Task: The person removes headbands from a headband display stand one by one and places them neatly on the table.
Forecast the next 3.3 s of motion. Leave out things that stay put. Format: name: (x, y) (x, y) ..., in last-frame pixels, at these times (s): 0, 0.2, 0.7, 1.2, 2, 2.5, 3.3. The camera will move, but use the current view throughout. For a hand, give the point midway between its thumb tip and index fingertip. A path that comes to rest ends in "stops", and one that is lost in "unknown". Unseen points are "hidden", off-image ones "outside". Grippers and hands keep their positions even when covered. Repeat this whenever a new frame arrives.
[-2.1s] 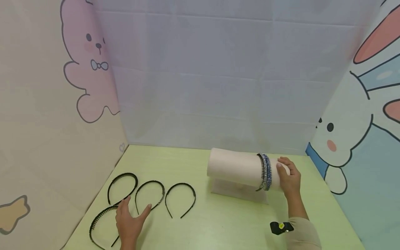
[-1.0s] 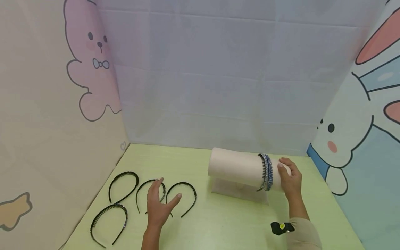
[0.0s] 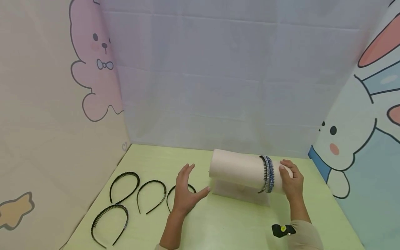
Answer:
left hand: (201, 176) (208, 175) (224, 173) (241, 170) (262, 166) (270, 163) (269, 169)

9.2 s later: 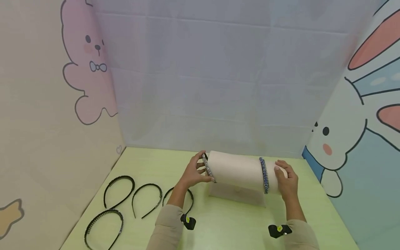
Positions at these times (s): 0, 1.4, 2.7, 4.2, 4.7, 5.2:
black toothed headband with silver rhinestones: (207, 166) (197, 194) (175, 212) (144, 233) (144, 232) (146, 228)
left hand: (208, 164) (195, 190) (174, 205) (145, 225) (146, 226) (148, 220)

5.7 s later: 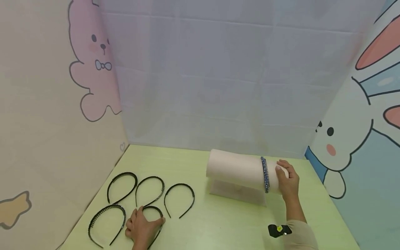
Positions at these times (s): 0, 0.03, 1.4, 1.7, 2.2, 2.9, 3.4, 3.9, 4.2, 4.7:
left hand: (152, 214) (152, 213) (150, 210) (153, 206) (167, 197) (188, 182) (206, 171) (224, 165) (233, 161) (251, 159)

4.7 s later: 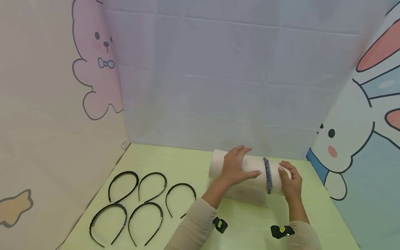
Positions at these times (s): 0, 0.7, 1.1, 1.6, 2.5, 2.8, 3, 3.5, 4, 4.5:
headband with blue rhinestones: (269, 175) (269, 175) (269, 175) (270, 174) (265, 174) (261, 174) (261, 174) (250, 172) (242, 170) (237, 169)
left hand: (254, 160) (265, 159) (267, 162) (267, 168) (266, 170) (263, 170) (263, 170) (253, 168) (245, 166) (241, 165)

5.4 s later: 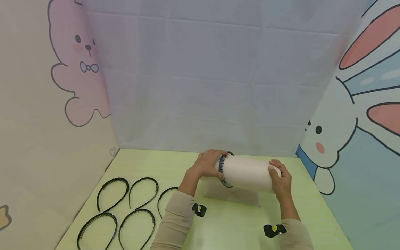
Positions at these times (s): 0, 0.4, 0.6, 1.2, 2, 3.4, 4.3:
headband with blue rhinestones: (222, 168) (221, 168) (218, 167) (212, 166) (208, 167) (198, 173) (194, 188)
left hand: (225, 165) (224, 166) (222, 165) (216, 164) (211, 165) (199, 169) (196, 181)

